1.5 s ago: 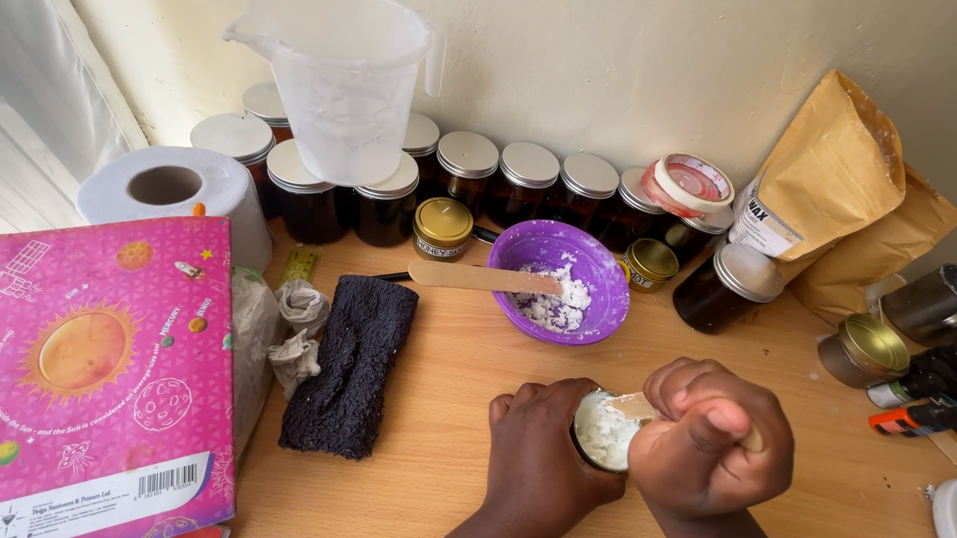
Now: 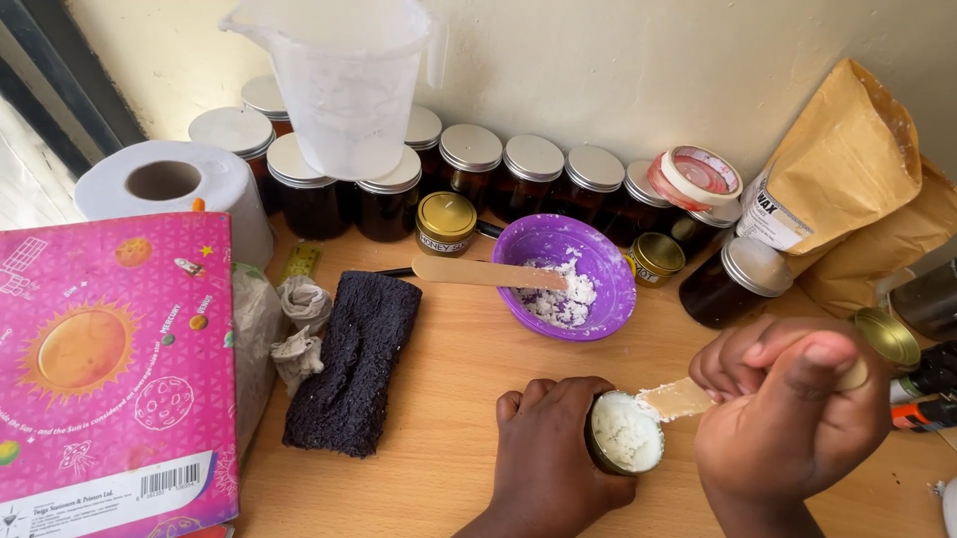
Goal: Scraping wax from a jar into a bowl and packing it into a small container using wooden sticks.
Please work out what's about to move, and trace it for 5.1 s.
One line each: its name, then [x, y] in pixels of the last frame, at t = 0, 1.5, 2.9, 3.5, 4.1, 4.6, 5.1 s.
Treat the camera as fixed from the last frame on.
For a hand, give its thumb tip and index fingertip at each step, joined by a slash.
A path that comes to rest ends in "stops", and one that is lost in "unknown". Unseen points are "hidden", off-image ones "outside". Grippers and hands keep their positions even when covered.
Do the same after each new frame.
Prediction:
wax-tipped wooden stick: [689, 395] [686, 392] [655, 396] [658, 391] [697, 386] [674, 394] [670, 397]
left hand: [632, 486]/[610, 397] [629, 491]/[613, 403] [627, 489]/[611, 401] [628, 487]/[613, 404] [653, 504]/[586, 359] [638, 479]/[603, 393] [628, 470]/[611, 389]
right hand: [837, 344]/[763, 366] [839, 353]/[765, 373] [765, 351]/[712, 368] [762, 289]/[735, 319] [881, 301]/[796, 339] [815, 337]/[742, 368] [818, 366]/[745, 384]

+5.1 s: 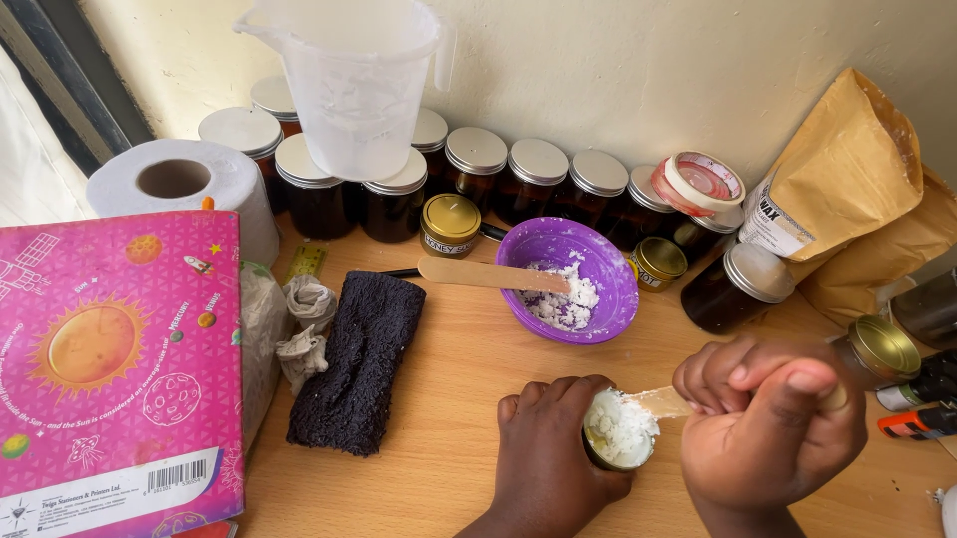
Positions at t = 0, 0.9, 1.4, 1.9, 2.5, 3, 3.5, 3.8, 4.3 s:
wax-tipped wooden stick: [671, 400] [673, 389] [664, 391] [670, 395] [645, 397] [636, 400] [665, 388] [660, 391] [684, 388]
left hand: [627, 474]/[612, 393] [631, 476]/[612, 394] [631, 478]/[611, 397] [626, 476]/[582, 354] [622, 473]/[607, 396] [621, 493]/[607, 397] [623, 485]/[612, 400] [624, 482]/[609, 398] [646, 482]/[597, 371]
right hand: [818, 372]/[745, 389] [838, 315]/[769, 342] [811, 307]/[757, 338] [833, 317]/[758, 353] [780, 406]/[735, 421] [755, 373]/[692, 391] [836, 308]/[764, 337] [804, 297]/[752, 329] [845, 305]/[773, 332]

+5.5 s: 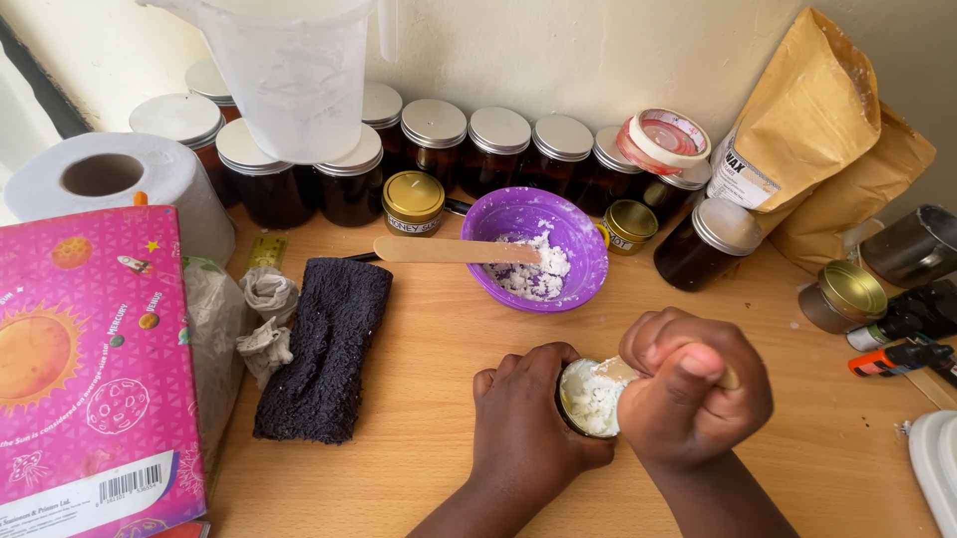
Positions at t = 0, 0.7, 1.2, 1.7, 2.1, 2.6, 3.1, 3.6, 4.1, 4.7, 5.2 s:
wax-tipped wooden stick: [622, 368] [632, 352] [656, 348] [654, 353] [628, 363] [623, 355] [635, 354] [653, 355] [610, 372] [637, 353] [648, 357]
left hand: [607, 448]/[577, 365] [606, 447]/[580, 371] [597, 447]/[569, 340] [613, 439]/[587, 362] [606, 456]/[583, 374] [604, 455]/[586, 380] [615, 446]/[581, 367] [610, 445]/[587, 357] [608, 454]/[585, 374] [592, 459]/[580, 351] [608, 451]/[588, 369]
right hand: [700, 347]/[659, 361] [775, 282]/[712, 307] [845, 258]/[761, 294] [817, 283]/[742, 315] [719, 348]/[675, 355] [734, 294]/[683, 322] [760, 248]/[720, 291] [820, 272]/[744, 308] [663, 369]/[637, 373] [784, 251]/[724, 292] [807, 289]/[731, 319]

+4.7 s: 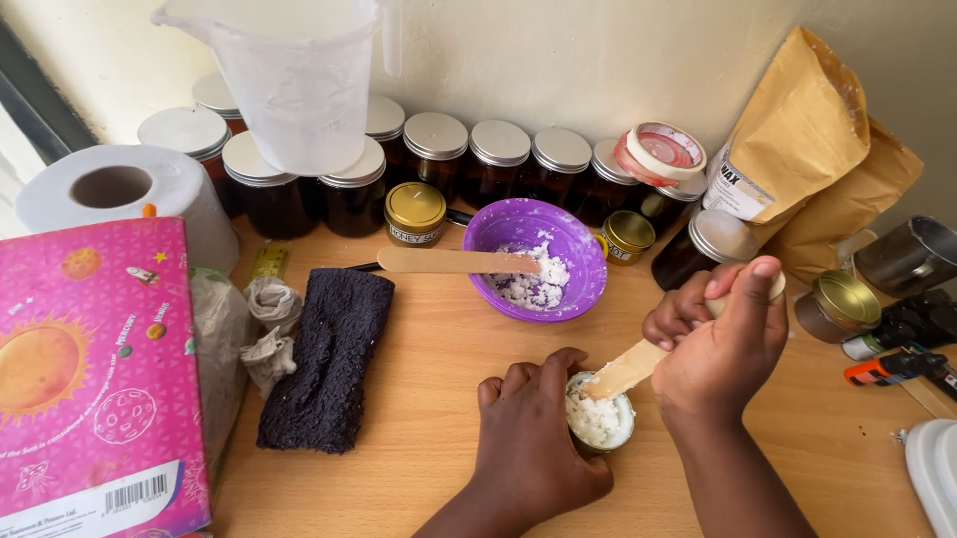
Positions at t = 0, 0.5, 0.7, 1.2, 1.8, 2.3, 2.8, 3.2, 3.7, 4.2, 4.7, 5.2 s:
wax-tipped wooden stick: [637, 362] [648, 365] [630, 376] [606, 377] [635, 362] [642, 373] [610, 379] [626, 365] [631, 363] [648, 363] [617, 376] [631, 363]
left hand: [593, 466]/[580, 359] [608, 458]/[588, 377] [608, 465]/[587, 382] [606, 464]/[585, 380] [589, 459]/[582, 370] [611, 467]/[594, 385] [610, 464]/[589, 391] [606, 467]/[590, 387] [596, 462]/[582, 373] [612, 459]/[597, 379] stops
right hand: [778, 262]/[721, 301] [801, 300]/[728, 328] [731, 361]/[679, 368] [650, 360]/[625, 377] [767, 273]/[708, 307] [765, 324]/[701, 351] [674, 390]/[638, 384] [743, 312]/[686, 333] [756, 272]/[699, 306] [800, 305]/[730, 332] [698, 381]/[657, 382] [759, 304]/[701, 329]

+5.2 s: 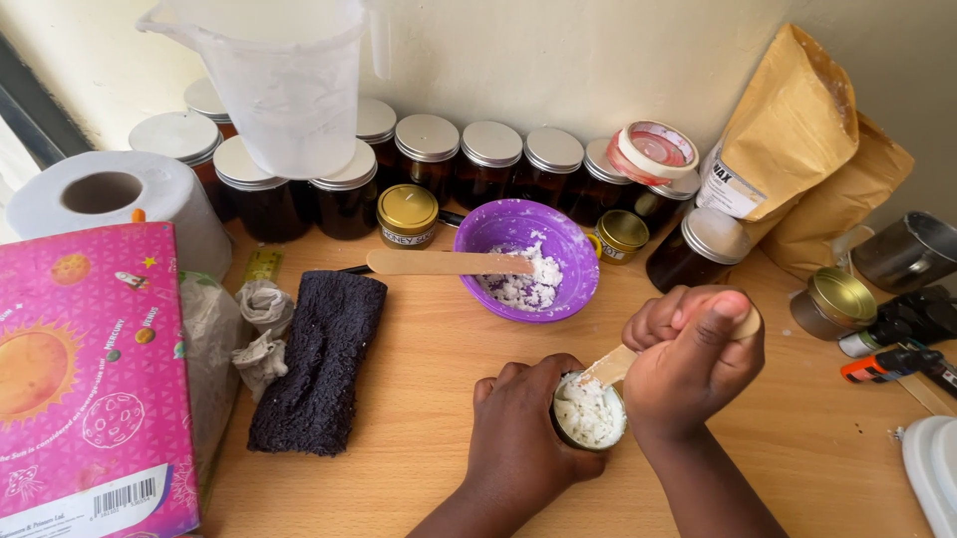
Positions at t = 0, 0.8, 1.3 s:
wax-tipped wooden stick: [616, 363] [623, 364] [594, 375]
left hand: [600, 464]/[584, 380] [621, 473]/[559, 354] [601, 461]/[584, 387]
right hand: [741, 303]/[687, 328] [774, 286]/[710, 317] [674, 405]/[643, 403]

